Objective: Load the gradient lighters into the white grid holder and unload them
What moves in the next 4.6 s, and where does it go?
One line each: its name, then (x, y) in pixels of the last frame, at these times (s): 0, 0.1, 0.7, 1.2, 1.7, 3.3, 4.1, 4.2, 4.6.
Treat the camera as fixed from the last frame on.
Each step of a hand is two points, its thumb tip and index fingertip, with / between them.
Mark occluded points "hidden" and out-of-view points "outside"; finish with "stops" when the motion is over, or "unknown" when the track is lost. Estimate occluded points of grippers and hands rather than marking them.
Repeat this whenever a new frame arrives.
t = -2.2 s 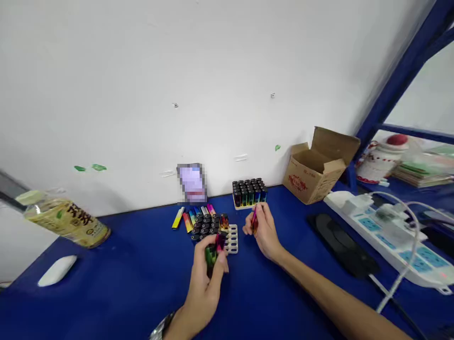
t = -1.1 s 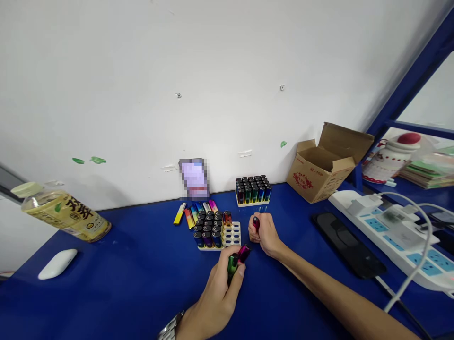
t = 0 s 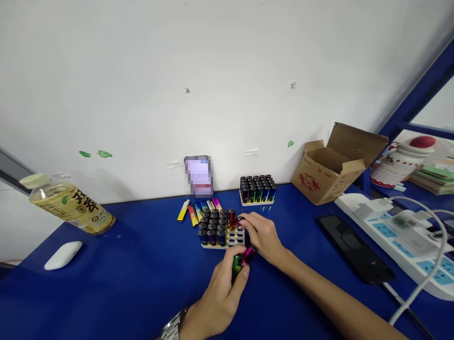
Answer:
magenta gradient lighter: (248, 255) (248, 254) (242, 250) (260, 217) (256, 216) (263, 221) (238, 233) (236, 232) (231, 233)
green gradient lighter: (237, 264) (237, 265) (232, 261) (229, 263) (231, 272) (236, 222) (228, 214) hidden hidden
left hand: (245, 267)/(247, 254) (245, 267)/(247, 252) (241, 261)/(240, 247) (239, 259)/(241, 254) (242, 264)/(227, 282) (241, 222)/(240, 220) (232, 220)/(236, 223) (221, 209)/(227, 205) unknown
right hand: (243, 220)/(234, 220) (240, 221)/(232, 221) (244, 241)/(243, 253) (265, 201)/(262, 209) (251, 211)/(251, 226) (265, 202)/(256, 225) (236, 236)/(233, 235) (233, 236)/(233, 235) (232, 235)/(234, 234)

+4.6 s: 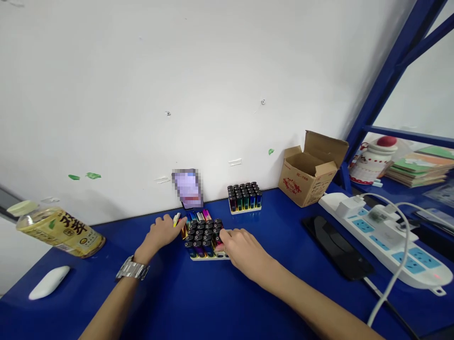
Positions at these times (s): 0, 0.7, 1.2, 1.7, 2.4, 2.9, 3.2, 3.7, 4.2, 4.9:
yellow and silver gradient lighter: (177, 219) (183, 211) (247, 222) (242, 231) (235, 244) (223, 247) (222, 241) (222, 245) (223, 249) (223, 249)
red and yellow gradient lighter: (184, 230) (171, 228) (196, 235) hidden hidden (170, 237) (164, 245) (199, 259) (249, 222) (238, 225)
right hand: (220, 245)/(222, 244) (226, 234)/(221, 241) (247, 208)/(241, 213) (232, 225)/(248, 237) (227, 232)/(229, 234) (214, 252)/(222, 255) (219, 244)/(224, 248) (205, 274)/(219, 268) (242, 219)/(243, 222) (232, 213)/(244, 228)

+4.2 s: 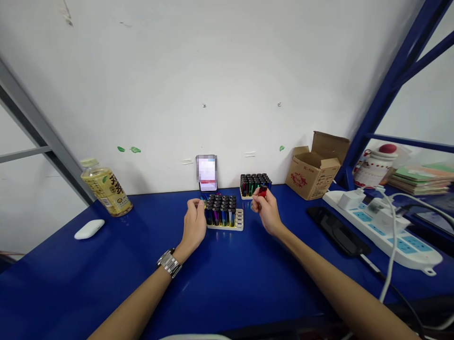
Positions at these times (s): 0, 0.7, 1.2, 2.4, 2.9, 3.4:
red and yellow gradient lighter: (261, 195) (250, 200) hidden (244, 207) stops
teal gradient lighter: (204, 202) (204, 202) (204, 202) hidden hidden (197, 215)
left hand: (202, 200)/(203, 202) (203, 203)/(207, 211) (207, 204)/(210, 212) (205, 210)/(203, 210) (193, 210)/(192, 209) (189, 208)/(191, 201)
right hand: (255, 192)/(256, 196) (245, 191)/(254, 205) unknown

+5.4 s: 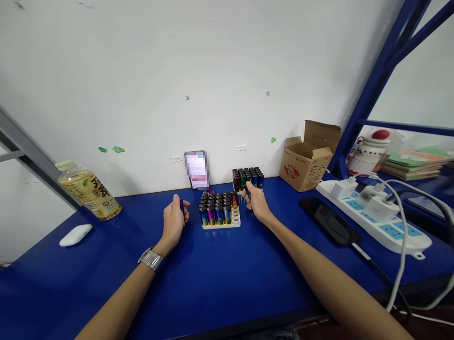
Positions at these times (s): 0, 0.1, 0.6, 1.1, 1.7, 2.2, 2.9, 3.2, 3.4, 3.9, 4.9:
teal gradient lighter: hidden (246, 194) (239, 199) (236, 202) (235, 203) (235, 203) (235, 203) hidden hidden hidden hidden
blue and yellow gradient lighter: (182, 207) (182, 208) (183, 210) (186, 203) (182, 208) (185, 200) (248, 191) (238, 203) stops
left hand: (178, 192)/(188, 204) (179, 192)/(188, 204) (178, 192)/(186, 205) (195, 196)/(194, 204) (182, 196)/(183, 214) (180, 194)/(194, 201) (193, 197)/(195, 190) (194, 177)/(189, 172) (193, 167)/(187, 161) (210, 192)/(216, 188) (201, 203)/(203, 190)

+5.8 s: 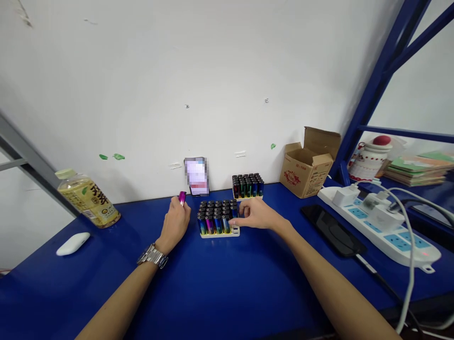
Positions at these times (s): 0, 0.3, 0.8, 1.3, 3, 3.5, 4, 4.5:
silver and gold gradient lighter: (192, 215) (189, 221) (218, 213) (244, 198) hidden hidden hidden hidden
pink gradient lighter: (182, 198) (178, 190) (185, 201) (176, 207) (186, 209) stops
left hand: (186, 203)/(184, 203) (186, 194)/(178, 196) (197, 203)/(188, 201) (177, 195)/(179, 208) (195, 203)/(184, 217) stops
right hand: (231, 222)/(244, 220) (219, 220)/(231, 227) (219, 225)/(227, 230) (239, 202)/(243, 208) unknown

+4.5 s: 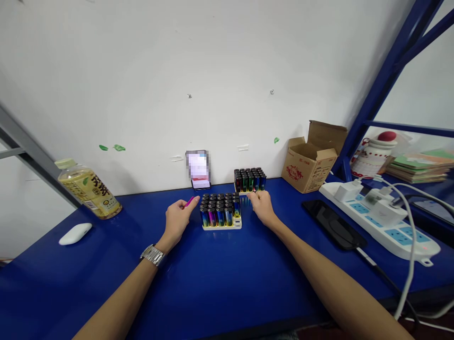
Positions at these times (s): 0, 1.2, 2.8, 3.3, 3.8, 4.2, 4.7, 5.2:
white grid holder: (221, 217) (221, 217) (221, 217) (228, 208) stops
pink gradient lighter: (190, 201) (191, 197) (244, 204) stops
blue and yellow gradient lighter: (205, 217) (205, 217) (205, 217) (205, 217) (194, 203) (201, 204) (190, 201) (194, 212)
red and yellow gradient lighter: hidden hidden hidden hidden (214, 207) (213, 206) (201, 199) (205, 212)
left hand: (199, 196)/(187, 210) (193, 194)/(189, 206) (196, 197)/(206, 193) (202, 194)/(210, 190) (205, 201)/(201, 199) (209, 200)/(205, 200) (201, 192)/(200, 199) (195, 202)/(189, 205)
right hand: (249, 193)/(259, 204) (229, 213)/(252, 216) (241, 189)/(235, 186) unknown

